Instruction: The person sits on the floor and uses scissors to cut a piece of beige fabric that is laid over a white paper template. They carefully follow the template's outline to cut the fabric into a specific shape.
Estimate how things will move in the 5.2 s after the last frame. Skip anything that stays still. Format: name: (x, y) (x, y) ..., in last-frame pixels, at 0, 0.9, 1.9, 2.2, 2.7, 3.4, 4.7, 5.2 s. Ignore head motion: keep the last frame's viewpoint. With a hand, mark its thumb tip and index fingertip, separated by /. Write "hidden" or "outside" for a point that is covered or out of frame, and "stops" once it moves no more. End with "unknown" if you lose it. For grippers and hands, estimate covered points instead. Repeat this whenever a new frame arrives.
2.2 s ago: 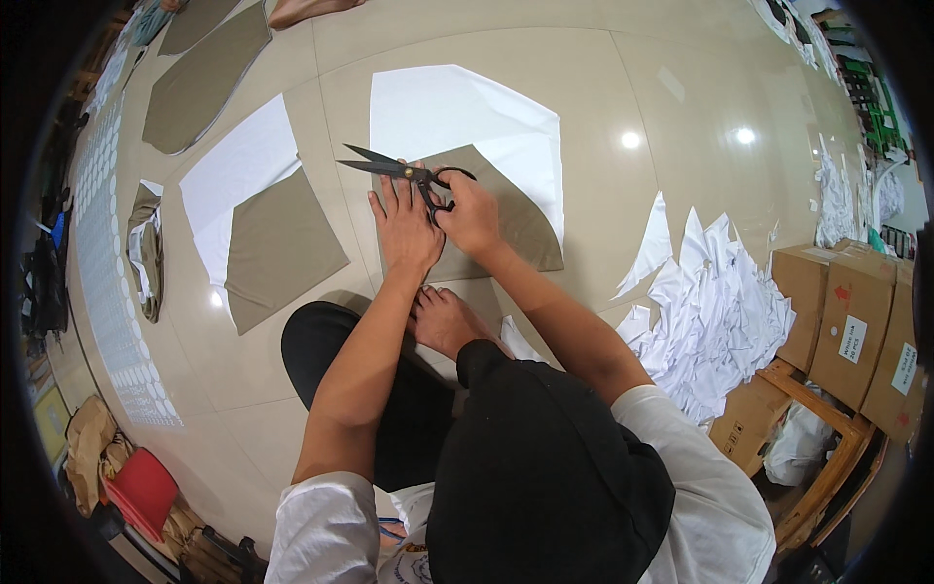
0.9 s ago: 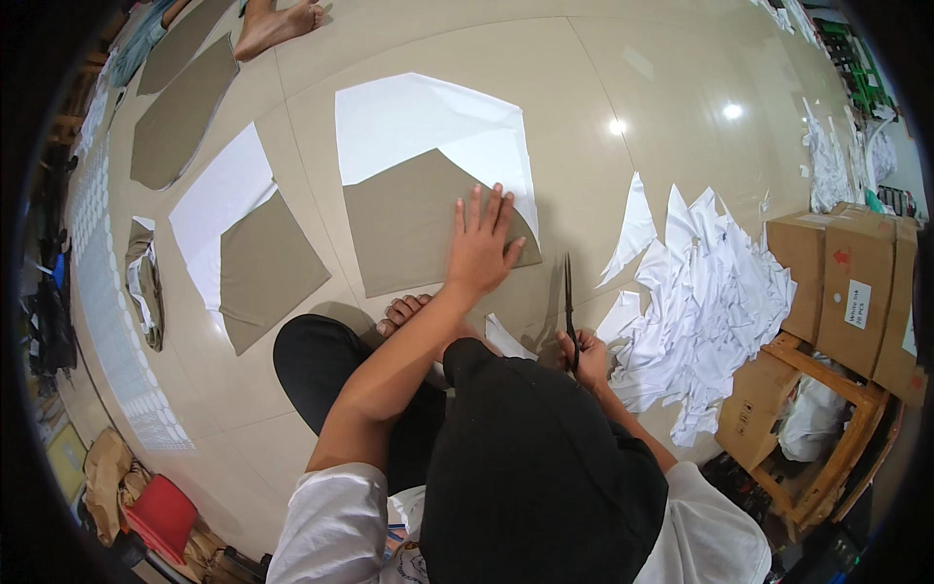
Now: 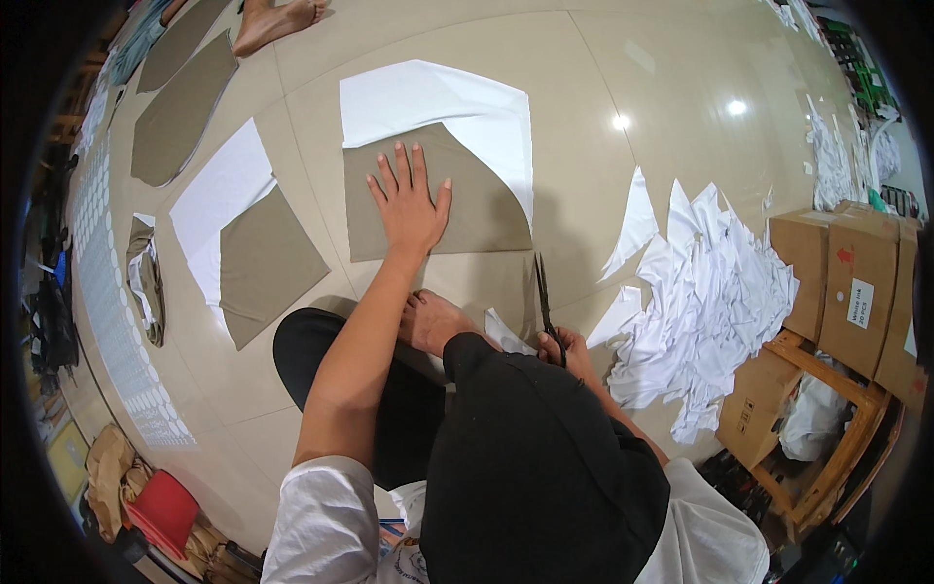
left hand: (447, 183)/(416, 147) (459, 221)/(423, 186) (461, 219)/(426, 183) unknown
right hand: (539, 336)/(544, 349) (530, 339)/(536, 349) (533, 323)/(535, 340) (527, 321)/(535, 336) stops

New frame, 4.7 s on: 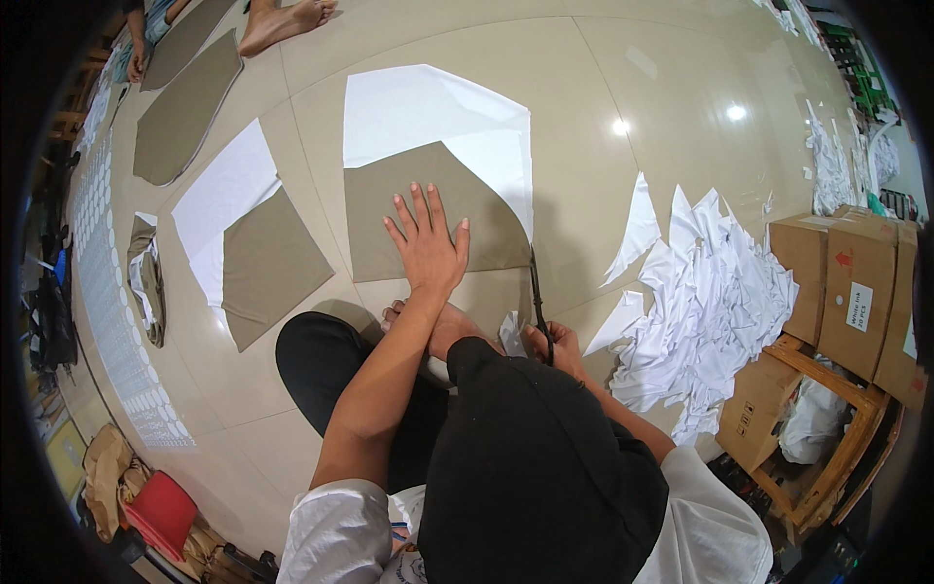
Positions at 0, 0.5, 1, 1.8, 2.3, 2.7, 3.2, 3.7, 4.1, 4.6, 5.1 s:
black tailor scissors: (537, 301) (537, 301) (538, 302) (543, 301) (539, 289) (538, 289) (538, 288) (540, 288) (540, 280) stops
right hand: (527, 328)/(537, 340) (527, 330)/(534, 340) (529, 331)/(535, 341) (537, 332)/(543, 342) (532, 317)/(540, 328) (531, 317)/(538, 327) (531, 318)/(537, 326) (533, 320)/(540, 327) (536, 313)/(544, 321) (537, 306)/(546, 314) (543, 306)/(554, 314)

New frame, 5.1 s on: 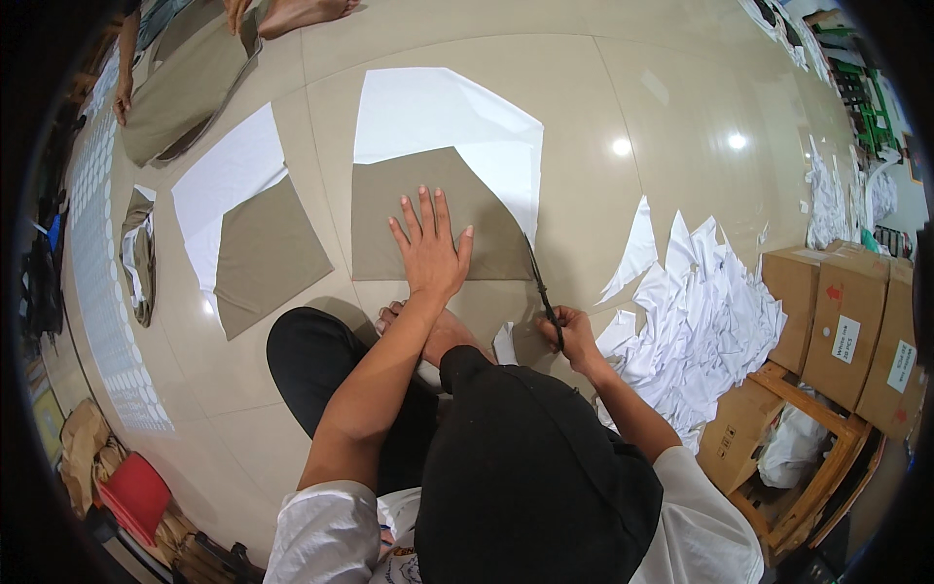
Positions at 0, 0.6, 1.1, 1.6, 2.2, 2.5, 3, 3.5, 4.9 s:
black tailor scissors: (541, 288) (540, 277) (543, 277) (542, 265) (544, 264) (538, 254) (539, 252) (542, 250) (530, 234)
left hand: (467, 230)/(435, 191) (439, 221)/(403, 188) unknown
right hand: (538, 319)/(547, 328) (538, 310)/(551, 319) (542, 312)/(554, 320) (541, 297)/(552, 306) (545, 297)/(558, 304) (542, 286)/(554, 295) (543, 285)/(557, 291) (546, 283)/(561, 288) (534, 264)/(551, 273)

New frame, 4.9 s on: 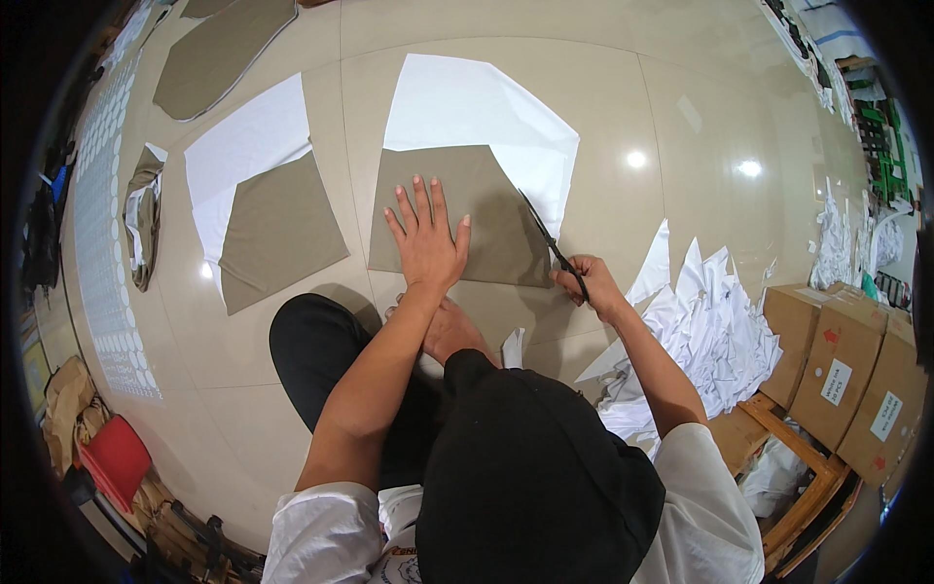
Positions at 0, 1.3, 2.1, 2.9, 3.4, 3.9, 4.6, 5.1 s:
black tailor scissors: (552, 242) (544, 230) (535, 219) (527, 211) (523, 209) (521, 205) (516, 198) (514, 197)
right hand: (551, 273)/(567, 284) (542, 263)/(560, 272) (537, 251)/(555, 263) (528, 243)/(541, 256) (523, 243)/(538, 256) (517, 234)/(536, 248) (513, 229)/(531, 244) (510, 229)/(528, 243)

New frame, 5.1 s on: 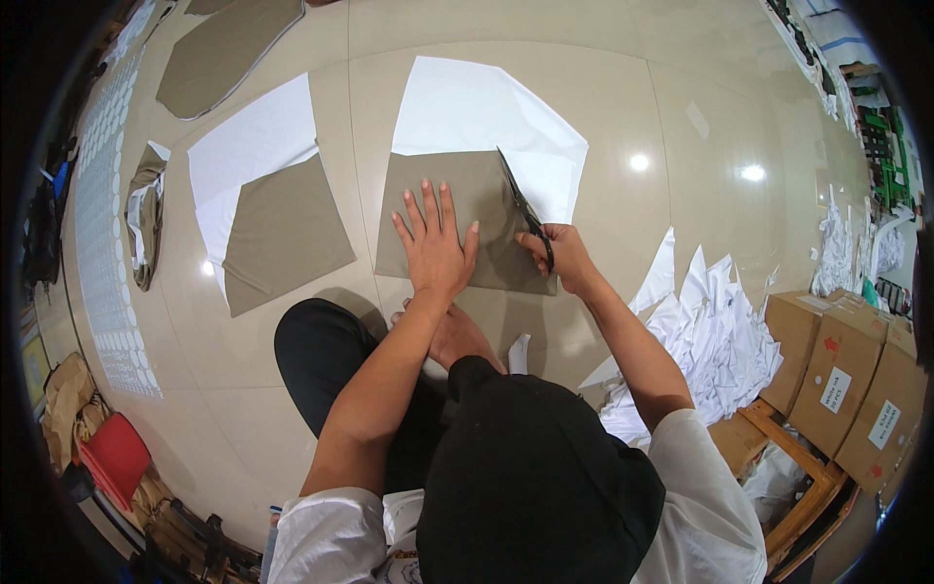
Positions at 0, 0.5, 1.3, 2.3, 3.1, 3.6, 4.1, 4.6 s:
black tailor scissors: (522, 203) (526, 202) (574, 147) (540, 92) (599, 178) (585, 210) (545, 254) (541, 254)
beige fabric piece: (466, 222) (466, 222) (448, 204) (429, 201) stops
white template sheet: (501, 121) (501, 121) (516, 118) (531, 174) (540, 180) stops
right hand: (518, 236)/(536, 250) (525, 232)/(540, 250) (565, 182)/(589, 182) (542, 124)/(564, 118) (578, 201)/(596, 212) (568, 239)/(582, 247) (548, 280)/(559, 296) (544, 276)/(549, 293)

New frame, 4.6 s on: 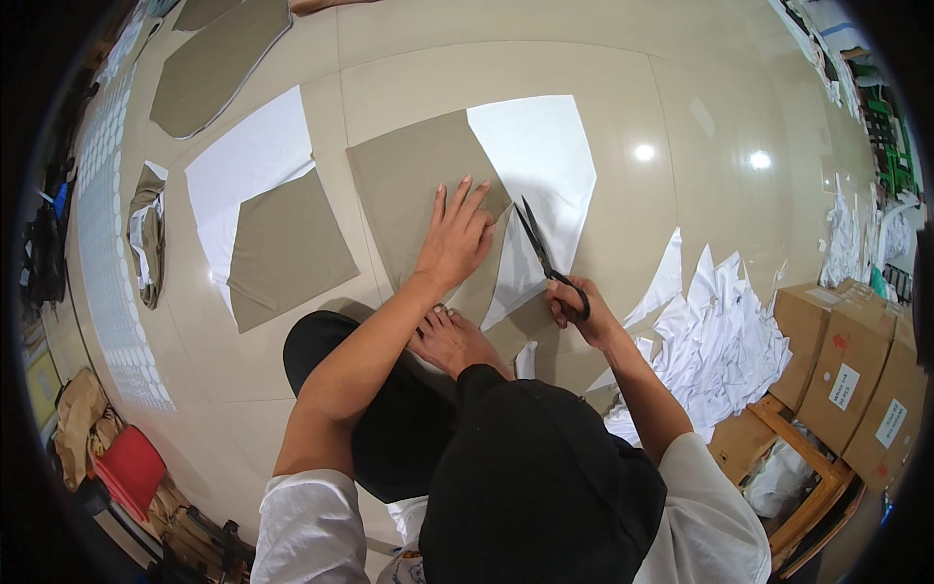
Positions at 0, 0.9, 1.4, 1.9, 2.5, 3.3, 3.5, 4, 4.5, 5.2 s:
black tailor scissors: (544, 260) (538, 242) (537, 242) (539, 244) (530, 228) (529, 229) (526, 218) (522, 212) (520, 207) (514, 199)
right hand: (548, 283)/(554, 299) (540, 271)/(555, 286) (539, 274)/(556, 287) (541, 277)/(554, 288) (532, 259)/(548, 273) (531, 262)/(548, 273) (527, 251)/(543, 265) (521, 246)/(537, 257) (518, 239)/(537, 253) (513, 230)/(532, 243)

